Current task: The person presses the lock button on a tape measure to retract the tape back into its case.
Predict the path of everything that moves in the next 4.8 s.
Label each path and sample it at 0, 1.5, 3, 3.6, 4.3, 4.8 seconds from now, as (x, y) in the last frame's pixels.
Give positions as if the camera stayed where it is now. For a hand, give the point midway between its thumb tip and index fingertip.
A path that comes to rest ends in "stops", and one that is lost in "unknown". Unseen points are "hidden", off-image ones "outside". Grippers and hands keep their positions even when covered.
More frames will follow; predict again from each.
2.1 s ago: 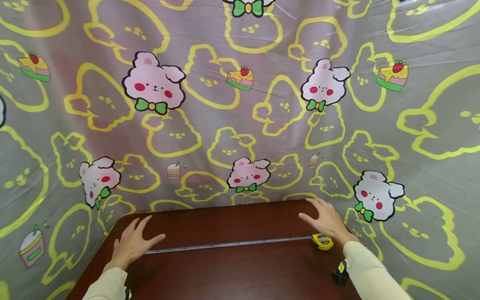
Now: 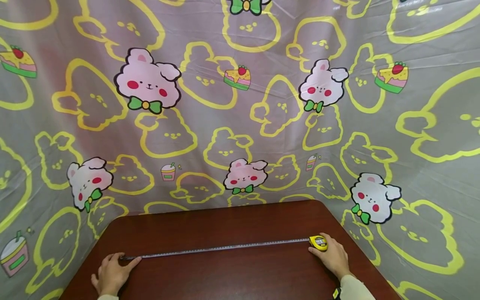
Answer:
yellow tape measure: (318, 242) (323, 230) (332, 217) (331, 215) (329, 214) (327, 215)
left hand: (131, 258) (121, 244) (115, 230) (112, 233) (112, 232) (117, 231)
right hand: (315, 242) (319, 229) (326, 214) (326, 214) (324, 213) (322, 213)

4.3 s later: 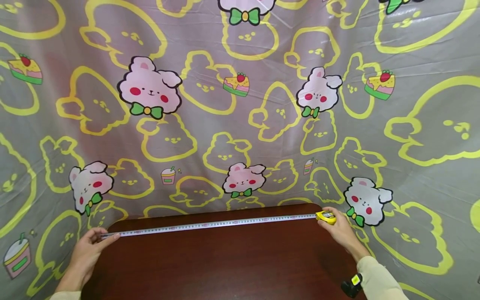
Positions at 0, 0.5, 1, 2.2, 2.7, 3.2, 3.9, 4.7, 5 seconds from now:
yellow tape measure: (325, 217) (324, 218) (319, 218) (313, 219) (306, 220) (303, 220) (296, 220) (288, 222) (285, 223)
left hand: (113, 235) (117, 234) (120, 234) (128, 233) (133, 232) (136, 232) (143, 231) (150, 230) (152, 230)
right hand: (321, 216) (318, 215) (314, 216) (307, 217) (300, 219) (296, 219) (288, 221) (280, 222) (277, 224)

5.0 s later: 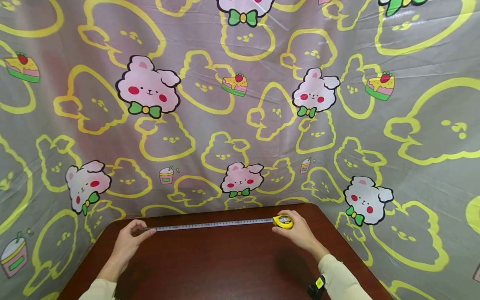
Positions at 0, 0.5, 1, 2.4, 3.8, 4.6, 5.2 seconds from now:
yellow tape measure: (283, 222) (279, 223) (276, 223) (267, 227) (258, 230) (254, 230) (249, 231)
left hand: (150, 229) (154, 229) (157, 228) (169, 228) (185, 232) (192, 233) (200, 232)
right hand: (275, 223) (272, 224) (267, 225) (259, 227) (250, 232) (246, 232) (240, 232)

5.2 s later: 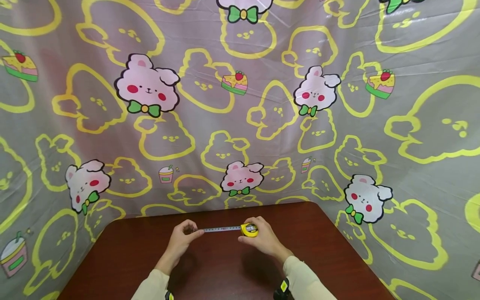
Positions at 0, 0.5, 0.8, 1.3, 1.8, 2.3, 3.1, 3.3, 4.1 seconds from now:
yellow tape measure: (249, 230) (247, 230) (245, 231) (242, 232) (238, 233) (235, 234) (235, 235) (234, 235) (234, 245)
left hand: (200, 231) (205, 231) (209, 231) (215, 232) (221, 232) (224, 232) (227, 232) (226, 231) (221, 229)
right hand: (241, 231) (238, 232) (237, 233) (233, 234) (230, 235) (227, 236) (226, 238) (226, 238) (227, 248)

